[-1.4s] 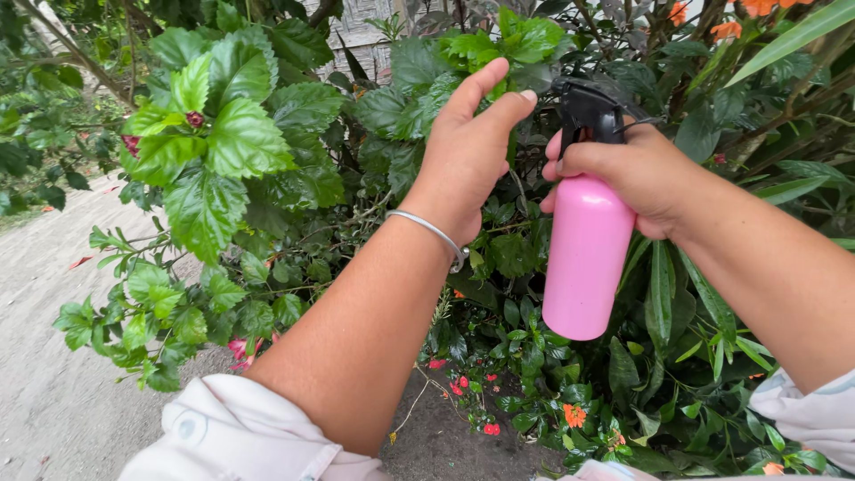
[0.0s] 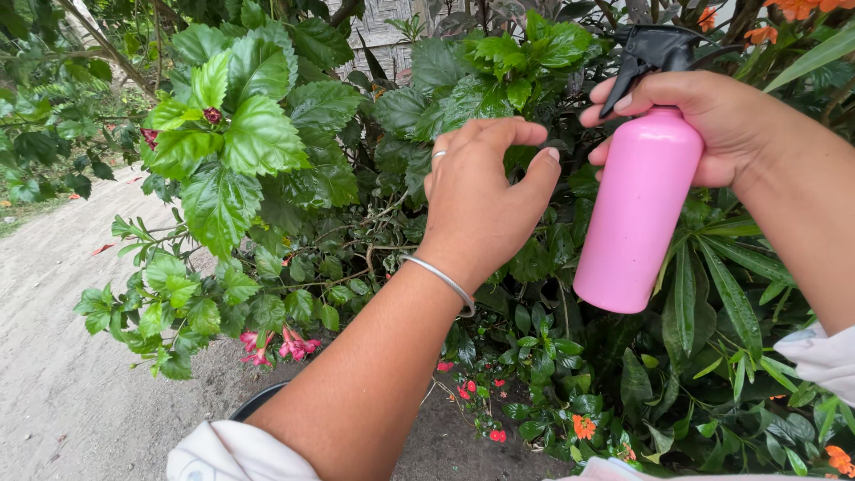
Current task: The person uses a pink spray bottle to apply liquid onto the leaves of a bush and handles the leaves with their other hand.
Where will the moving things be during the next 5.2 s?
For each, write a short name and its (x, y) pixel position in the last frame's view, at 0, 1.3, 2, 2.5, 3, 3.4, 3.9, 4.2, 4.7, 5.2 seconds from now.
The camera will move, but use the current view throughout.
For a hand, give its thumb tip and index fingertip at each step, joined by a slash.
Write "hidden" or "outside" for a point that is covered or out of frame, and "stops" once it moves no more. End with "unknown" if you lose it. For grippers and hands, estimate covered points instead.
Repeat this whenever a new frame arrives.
pink spray bottle: (644, 180) (613, 226) (592, 184) (559, 231) (503, 267) (474, 243) (454, 264) (457, 259) (465, 244) (467, 238)
left hand: (550, 160)/(538, 140) (545, 228)/(533, 199) (524, 228)/(521, 215) (541, 237)/(506, 187) (533, 254)/(500, 199) (448, 184)/(452, 183) (453, 184)/(451, 187) (449, 166)/(453, 186) (447, 160)/(455, 165) (455, 151)/(458, 153)
right hand: (630, 109)/(603, 98) (602, 158)/(595, 142) (574, 116)/(564, 107) (520, 159)/(519, 153) (510, 195)/(482, 183) (485, 280)/(477, 223) (465, 285)/(477, 260) (495, 284)/(505, 271) (516, 288)/(519, 277) (533, 286)/(531, 275)

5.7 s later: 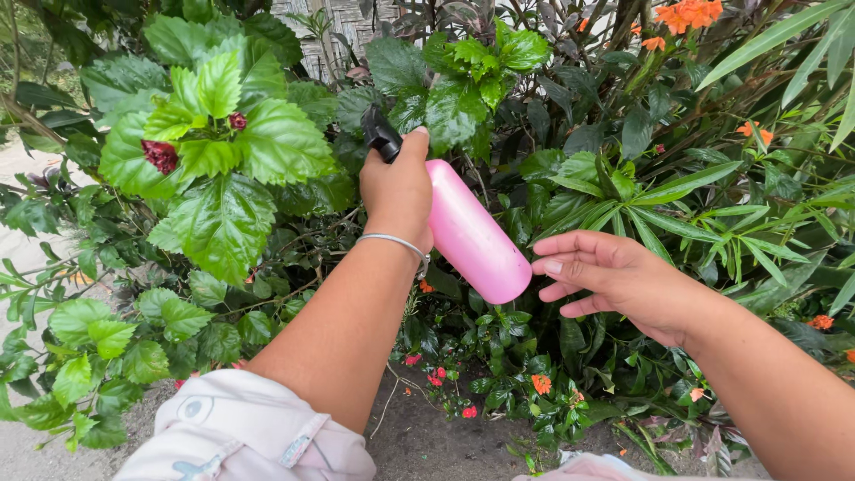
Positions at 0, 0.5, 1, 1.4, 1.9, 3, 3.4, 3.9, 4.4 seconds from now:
pink spray bottle: (460, 211) (445, 238) (439, 246) (444, 240) (459, 233) (434, 283) (427, 293) (443, 310) (441, 298)
left hand: (417, 133)/(413, 144) (396, 162)/(393, 172) (405, 160)/(393, 185) (424, 152)/(411, 182) (455, 139)/(444, 154) (396, 199)/(392, 219) (392, 211)/(388, 237) (429, 221)/(420, 241) (429, 219)/(423, 233)
right hand: (556, 263)/(539, 253) (551, 267)/(534, 259) (540, 267)/(522, 261) (534, 270)/(517, 264) (535, 270)/(519, 264) (525, 265)/(510, 259) (519, 272)/(503, 266) (523, 275)/(506, 270) (522, 280)/(506, 275)

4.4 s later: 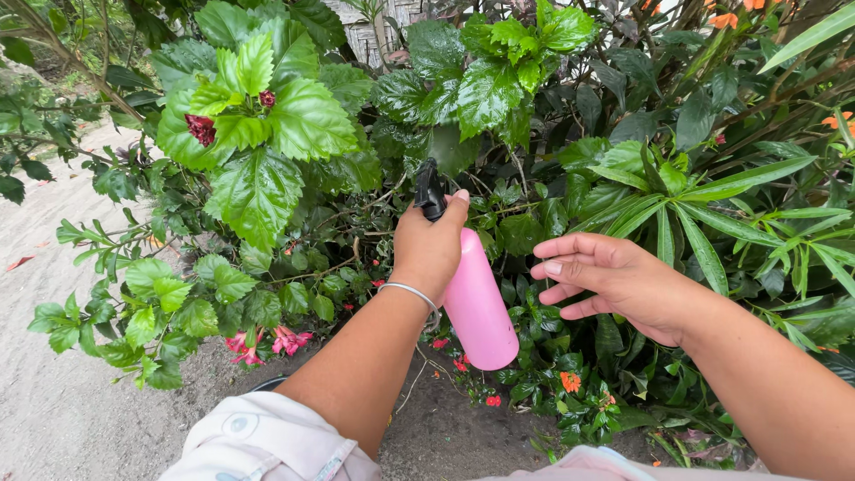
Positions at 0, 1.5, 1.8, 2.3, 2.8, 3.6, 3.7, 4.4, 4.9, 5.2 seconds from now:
pink spray bottle: (470, 277) (523, 260) (537, 273) (565, 243) (568, 171) (556, 151) (555, 156) (621, 149) (648, 140) (657, 126)
left hand: (463, 196)/(457, 211) (561, 183)/(531, 176) (594, 224)/(556, 175) (504, 202)/(507, 202) (504, 191)/(507, 187) (495, 186)/(503, 182) (498, 184)/(504, 181) (510, 187)/(517, 182) (527, 182)/(531, 177) (535, 179)/(537, 175)
right hand: (553, 263)/(539, 258) (500, 265)/(512, 176) (532, 226)/(524, 219) (562, 189)/(551, 174) (546, 104)/(545, 104) (529, 87)/(520, 81) (528, 89)/(522, 94) (627, 79)/(596, 72) (658, 68)/(632, 79) (664, 53)/(626, 58)

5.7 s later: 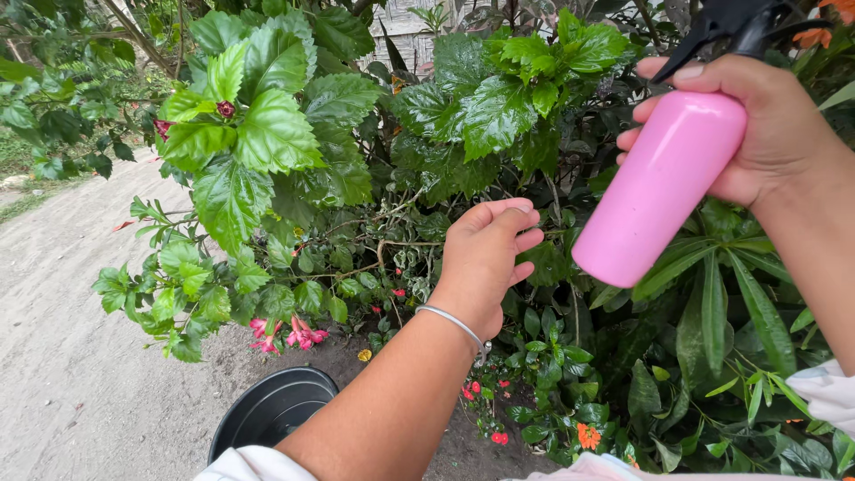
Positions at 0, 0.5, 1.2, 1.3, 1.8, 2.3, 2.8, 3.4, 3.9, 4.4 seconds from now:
pink spray bottle: (673, 160) (660, 154) (718, 170) (723, 176) (730, 195) (745, 297) (740, 360) (627, 301) (645, 279) (657, 290)
left hand: (523, 214)/(529, 207) (527, 216)/(535, 209) (540, 222)/(546, 217) (545, 225)/(552, 219) (544, 233)/(555, 226) (547, 249)/(561, 239) (570, 259)/(587, 254) (489, 253)/(504, 244) (479, 257)/(494, 252) (484, 252)/(497, 247)
right hand: (692, 82)/(650, 72) (672, 80)/(668, 66) (788, 82)/(776, 92) (786, 91)/(772, 103) (805, 108)/(785, 114) (783, 210)/(768, 196) (731, 264)/(730, 250) (621, 221)/(641, 230) (637, 205)/(655, 210) (655, 211)/(673, 208)

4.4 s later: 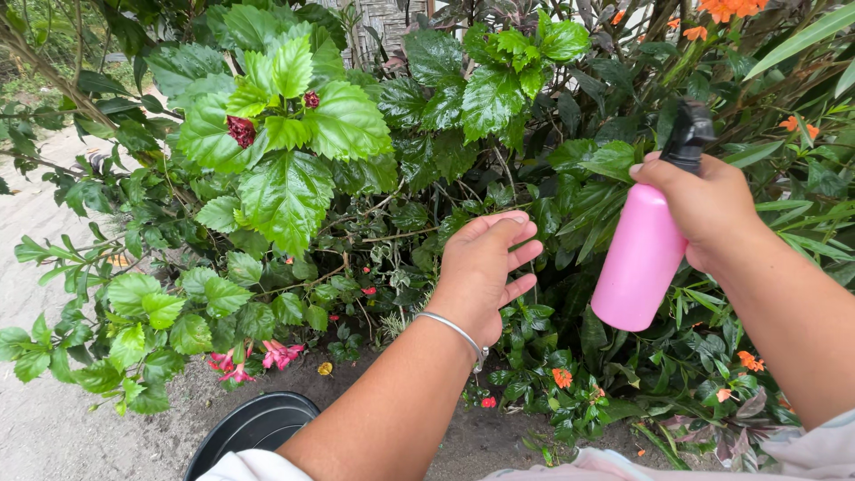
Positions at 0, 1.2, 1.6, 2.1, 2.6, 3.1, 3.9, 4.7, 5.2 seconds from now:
pink spray bottle: (648, 234) (700, 247) (658, 256) (598, 263) (605, 283) (648, 305) (726, 324) (760, 303) (794, 272)
left hand: (521, 223)/(525, 218) (559, 227)/(561, 223) (542, 224)/(544, 222) (569, 223)/(520, 202) (612, 236)/(583, 200) (594, 237)/(586, 234) (592, 244)/(591, 236) (595, 238)/(595, 232) (599, 235)/(599, 229)
right hand: (639, 169)/(648, 166) (695, 179)/(691, 175) (638, 194)/(634, 189) (562, 209)/(568, 198) (569, 252)/(564, 224) (612, 254)/(610, 249) (688, 266)/(699, 271) (711, 239)/(698, 229) (720, 215)/(728, 223)

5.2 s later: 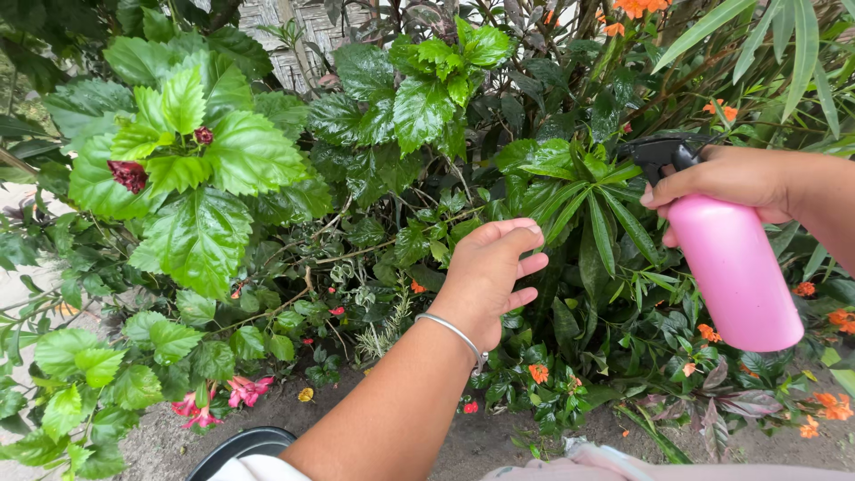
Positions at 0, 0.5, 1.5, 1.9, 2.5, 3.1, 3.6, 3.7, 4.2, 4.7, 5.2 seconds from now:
pink spray bottle: (721, 251) (718, 242) (622, 313) (590, 325) (530, 328) (476, 325) (485, 304) (477, 296) (488, 278) (448, 229) (433, 189)
left hand: (536, 236)/(537, 229) (544, 232)/(543, 227) (524, 249)/(525, 244) (480, 267)/(479, 259) (421, 301)/(419, 292) (391, 315)/(391, 307) (459, 291)/(398, 279) (488, 280)/(404, 266) (465, 212)/(434, 220) (414, 159)/(392, 178) (390, 96)/(376, 135)
right hand: (651, 204)/(660, 210) (666, 189)/(671, 192) (577, 266)/(563, 251) (540, 288)/(539, 282) (487, 310)/(482, 299) (441, 312)/(422, 292) (444, 285)/(430, 266) (439, 279)/(424, 244) (464, 282)/(426, 221) (475, 292)/(454, 232) (497, 247)/(486, 192)

